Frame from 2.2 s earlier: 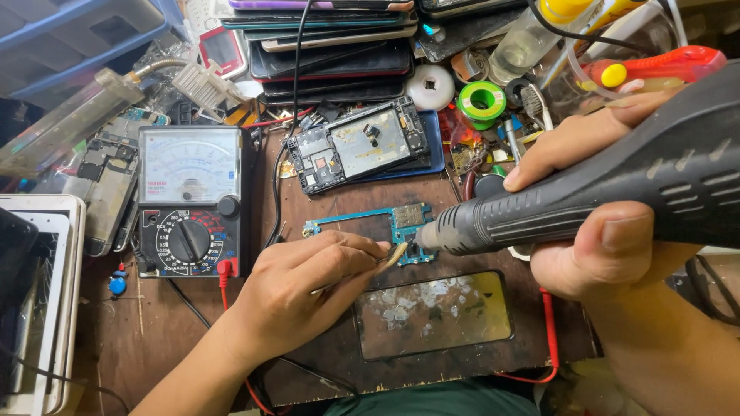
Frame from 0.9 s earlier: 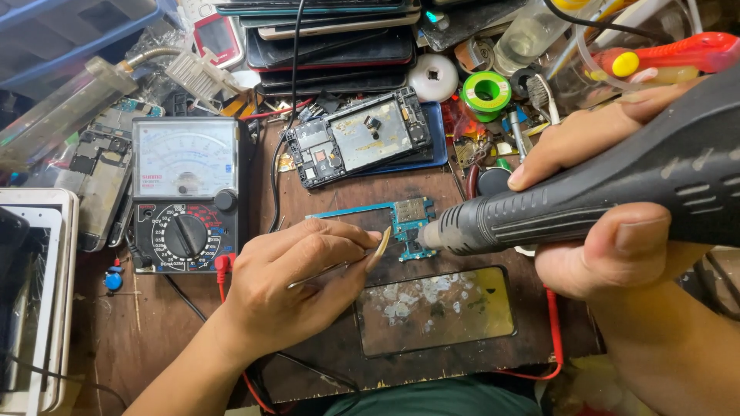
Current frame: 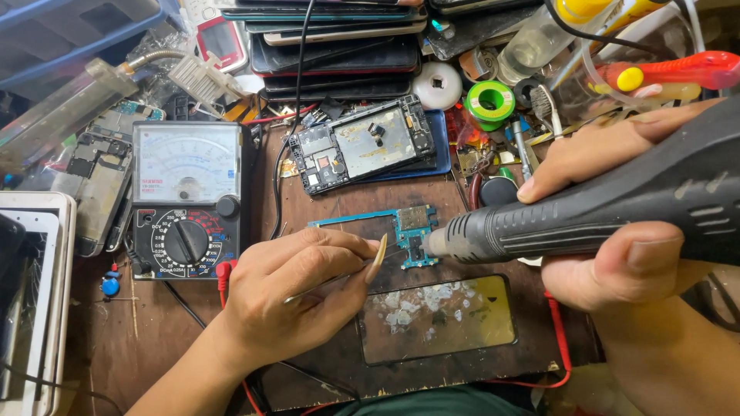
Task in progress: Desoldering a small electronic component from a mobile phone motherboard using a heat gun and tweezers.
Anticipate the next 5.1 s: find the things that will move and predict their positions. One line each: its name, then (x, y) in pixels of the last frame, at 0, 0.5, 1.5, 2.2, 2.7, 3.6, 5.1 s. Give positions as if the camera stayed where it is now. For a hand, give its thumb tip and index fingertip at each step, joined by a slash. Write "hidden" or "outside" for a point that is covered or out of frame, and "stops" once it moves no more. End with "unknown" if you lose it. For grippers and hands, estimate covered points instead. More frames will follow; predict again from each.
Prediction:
black heat gun: (594, 208) (579, 213) (593, 214) (593, 217) (592, 218) stops
right hand: (643, 222)/(535, 190) (645, 228)/(534, 184) (634, 229)/(535, 199) (641, 233)/(538, 208) (643, 235)/(534, 197) stops

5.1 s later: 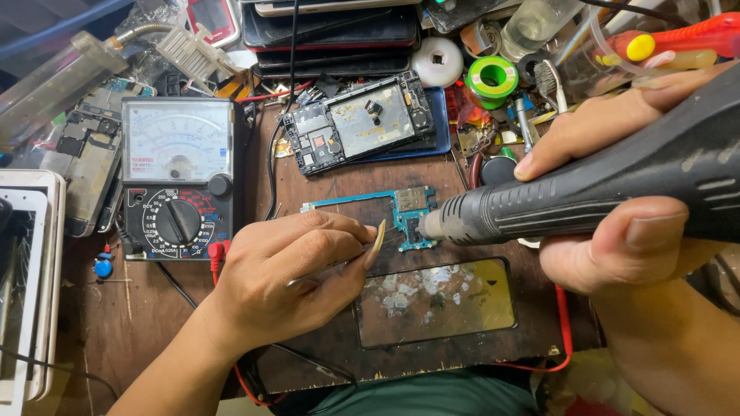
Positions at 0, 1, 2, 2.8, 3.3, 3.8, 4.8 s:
black heat gun: (592, 191) (592, 191) (592, 195) (594, 195) (587, 199) (586, 200) (607, 179)
right hand: (654, 205)/(536, 167) (647, 201)/(536, 168) (650, 205)/(535, 175) (639, 209)/(546, 177) (636, 215)/(610, 102) (632, 218)/(543, 175) (647, 183)/(566, 184)

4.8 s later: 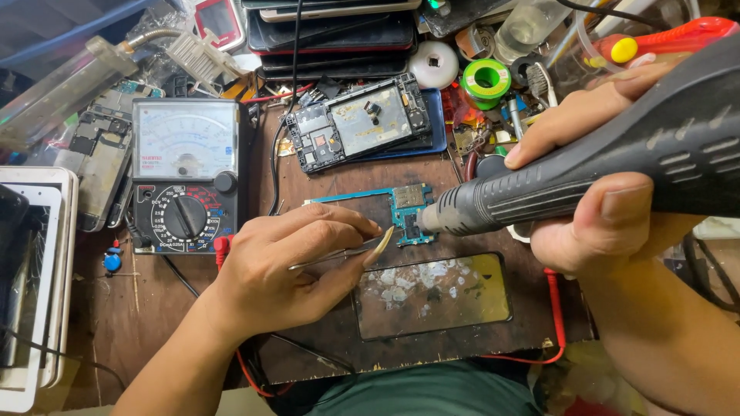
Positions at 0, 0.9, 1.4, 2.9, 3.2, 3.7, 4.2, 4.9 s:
black heat gun: (587, 171) (583, 175) (583, 180) (575, 183) (575, 184) (575, 184) (572, 191) (579, 189)
left hand: (375, 250)/(357, 250) (373, 251)/(368, 237) (374, 252)/(366, 245) (382, 252)/(372, 247) (381, 250)/(371, 248) stops
right hand: (620, 173)/(552, 178) (615, 176)/(541, 192) (621, 188)/(539, 190) (618, 198)/(532, 176) (618, 195)/(525, 168) (617, 195)/(524, 170) (605, 206)/(527, 169) (620, 197)/(527, 169)

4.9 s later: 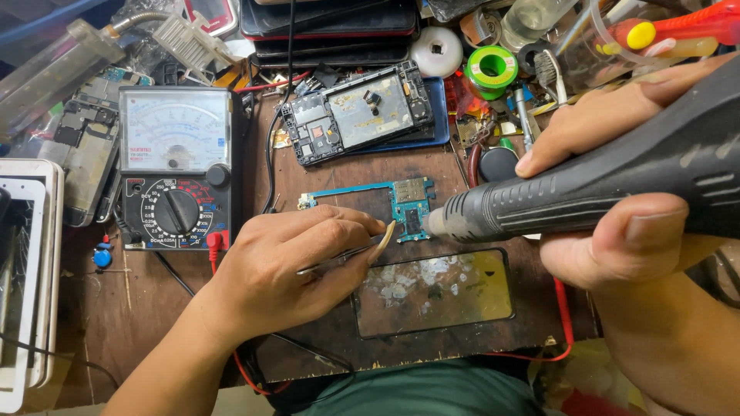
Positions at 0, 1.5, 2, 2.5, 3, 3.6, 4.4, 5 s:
black heat gun: (594, 186) (586, 196) (586, 186) (579, 185) (565, 179) (551, 190) stops
left hand: (380, 248)/(365, 246) (373, 240)/(354, 244) (373, 242)/(359, 245) (375, 242)/(357, 245) (368, 238)/(352, 243) (368, 243)/(357, 244) stops
right hand: (643, 196)/(536, 163) (630, 221)/(537, 188) (641, 190)/(540, 178) (672, 198)/(556, 160) (670, 170)/(558, 153) (652, 201)/(608, 92) (652, 222)/(587, 186) (661, 192)/(559, 166)

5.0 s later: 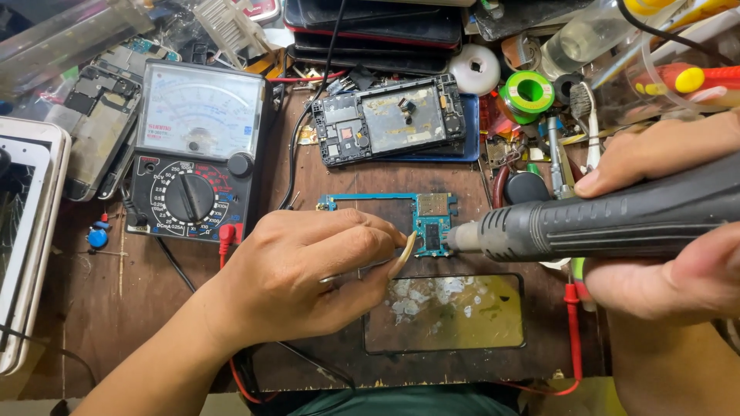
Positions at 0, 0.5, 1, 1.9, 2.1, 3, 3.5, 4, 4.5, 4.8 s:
black heat gun: (604, 222) (608, 218) (595, 222) (609, 228) (628, 217) (629, 222) (634, 221) (639, 215) (631, 216) (639, 216)
metal tweezers: (371, 265) (370, 270) (369, 267) (369, 261) (365, 260) (361, 252) (352, 245) (348, 236) (349, 251) (357, 256)
left hand: (396, 257)/(382, 259) (398, 260)/(386, 260) (398, 259)/(387, 258) (399, 259)/(391, 254) (395, 256)/(387, 254) (388, 254)/(385, 247) (378, 245)/(382, 240) (382, 234)/(387, 230) (383, 247)/(388, 257) (396, 259)/(403, 256)
right hand: (739, 237)/(601, 198) outside/(611, 183) (712, 238)/(598, 202) outside/(685, 128) outside/(688, 114) outside/(703, 105) outside/(648, 130) outside/(606, 170) (732, 235)/(587, 191) outside/(649, 126)

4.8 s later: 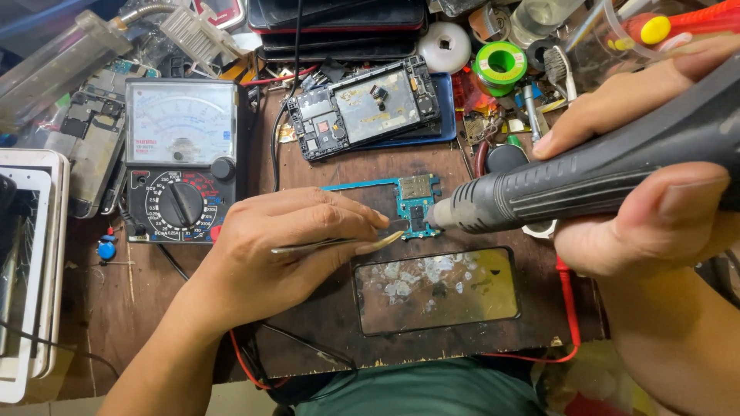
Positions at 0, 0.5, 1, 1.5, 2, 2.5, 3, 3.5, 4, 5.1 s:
black heat gun: (593, 177) (586, 185) (586, 184) (589, 181) (586, 178) (582, 183) (579, 190) (584, 183) (583, 181) (580, 187)
right hand: (679, 167)/(603, 85) (664, 194)/(564, 148) (665, 190)/(556, 164) (687, 178)/(553, 157) (688, 187)/(575, 155) (670, 186)/(596, 84) (664, 192)/(629, 86) (677, 186)/(549, 161) (674, 181)/(548, 153) (651, 184)/(641, 71)

